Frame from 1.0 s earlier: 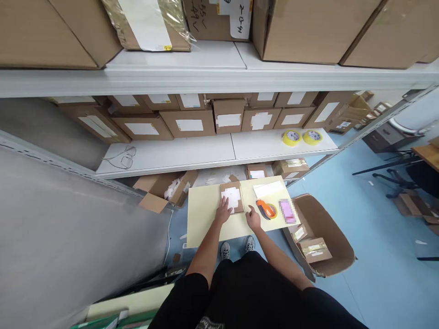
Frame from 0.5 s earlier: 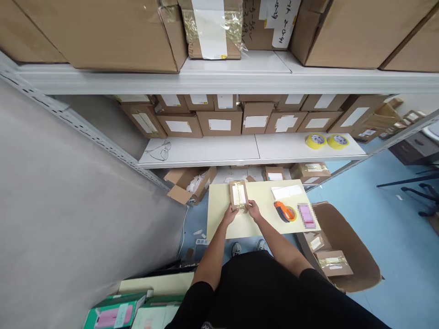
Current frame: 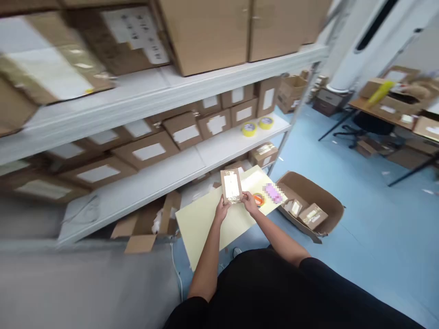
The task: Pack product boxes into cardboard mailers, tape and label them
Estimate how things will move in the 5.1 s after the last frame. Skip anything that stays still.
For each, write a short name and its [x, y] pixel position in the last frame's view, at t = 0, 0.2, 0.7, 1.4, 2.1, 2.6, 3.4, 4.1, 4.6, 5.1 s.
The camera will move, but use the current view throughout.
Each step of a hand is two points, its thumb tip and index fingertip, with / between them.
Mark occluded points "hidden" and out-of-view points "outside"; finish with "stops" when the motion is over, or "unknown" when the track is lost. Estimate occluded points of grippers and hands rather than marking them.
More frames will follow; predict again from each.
small taped cardboard parcel: [231, 186] [256, 174] [295, 178] [289, 199] [289, 199] [289, 199] [289, 199] hidden hidden hidden
orange and blue tape dispenser: [257, 199] [257, 199] [257, 199] [257, 199] [257, 199] [255, 198] [256, 200] [242, 182] [236, 185] [237, 180]
left hand: [232, 200]/[226, 191] [260, 184]/[257, 177] [310, 176]/[301, 170] [296, 165]/[292, 162] [228, 184]/[226, 176] [234, 202]/[233, 195] [244, 210]/[245, 205] [227, 188]/[227, 182] [220, 187]/[226, 189] [210, 183]/[216, 183]
right hand: [241, 197]/[241, 193] [272, 185]/[272, 181] [322, 183]/[323, 180] [316, 167]/[314, 162] [246, 179]/[244, 171] [256, 196]/[254, 190] [258, 205]/[259, 199] [247, 195]/[246, 188] [239, 198]/[237, 188] [239, 191]/[236, 183]

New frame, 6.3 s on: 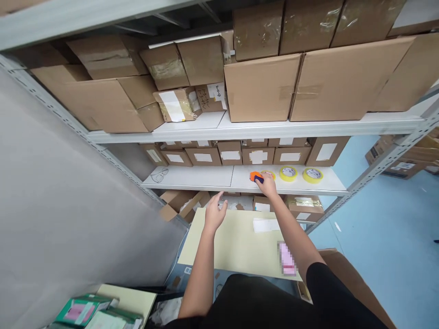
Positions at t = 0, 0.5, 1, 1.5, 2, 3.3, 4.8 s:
green and pink product box: hidden outside outside outside outside outside [224, 225]
left hand: [225, 201]/[225, 192] [195, 233]/[191, 221] [100, 328]/[90, 317] outside outside outside [223, 231]/[222, 220]
right hand: [256, 179]/[257, 173] [211, 209]/[209, 203] [131, 282]/[131, 272] outside outside outside [224, 229]/[228, 224]

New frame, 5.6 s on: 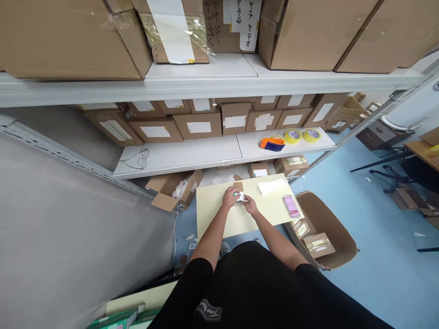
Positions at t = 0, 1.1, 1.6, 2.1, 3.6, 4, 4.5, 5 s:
white tumbler: hidden hidden [238, 195] [253, 177] [256, 169] [255, 170] stops
left hand: [238, 195]/[237, 189] [239, 204]/[239, 191] [240, 204]/[239, 191] unknown
right hand: [242, 202]/[241, 196] [243, 199]/[240, 194] [241, 200]/[239, 194] [254, 178]/[257, 167] [255, 184]/[264, 157] [255, 185]/[264, 159] [254, 185]/[260, 160] [253, 186]/[260, 161]

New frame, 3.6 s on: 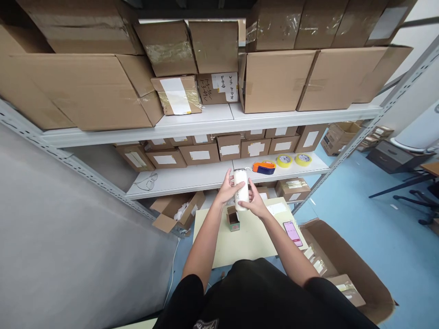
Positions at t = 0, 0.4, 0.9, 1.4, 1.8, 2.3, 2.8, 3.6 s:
white tumbler: [241, 189] [240, 190] [237, 191] [238, 191] [235, 198] [230, 208] [230, 213] hidden
left hand: [243, 182]/[229, 167] [243, 183]/[229, 168] [240, 184]/[229, 172] [237, 187]/[225, 173] [235, 191]/[234, 179] [232, 207]/[228, 194] [233, 216]/[229, 203] [234, 219]/[231, 216]
right hand: [238, 203]/[250, 179] [238, 204]/[251, 180] [238, 204]/[247, 182] [237, 205]/[247, 183] [234, 214]/[243, 187] [238, 221]/[239, 213] [240, 216]/[241, 220] [240, 218]/[243, 220]

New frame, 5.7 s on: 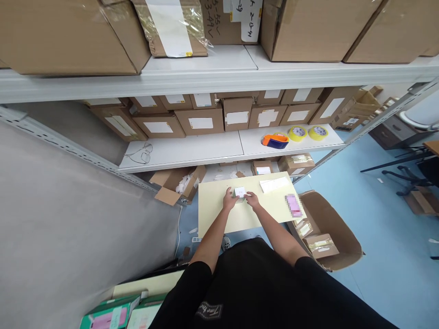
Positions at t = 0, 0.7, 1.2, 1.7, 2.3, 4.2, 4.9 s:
orange and blue tape dispenser: [275, 141] [275, 141] [275, 141] [275, 141] [273, 138] [281, 210] [293, 219]
green and pink product box: [239, 194] [206, 189] [210, 189] stops

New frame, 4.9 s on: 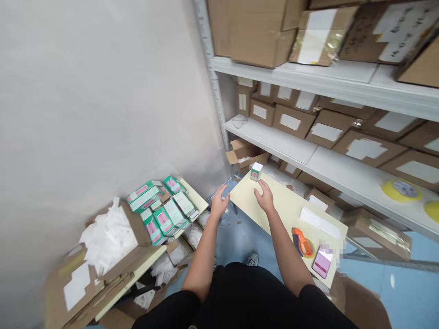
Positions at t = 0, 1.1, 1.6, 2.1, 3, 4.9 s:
flat cardboard mailer with white labels: [72, 285] [72, 285] [86, 286] [54, 299] [9, 257] [258, 195]
left hand: [228, 194]/[228, 186] [76, 293]/[74, 284] [62, 320]/[60, 317] outside outside unknown
right hand: [255, 189]/[257, 181] [84, 271]/[83, 257] [100, 288]/[101, 278] [82, 287]/[98, 261] [47, 259]/[62, 239] [258, 217]/[263, 209]

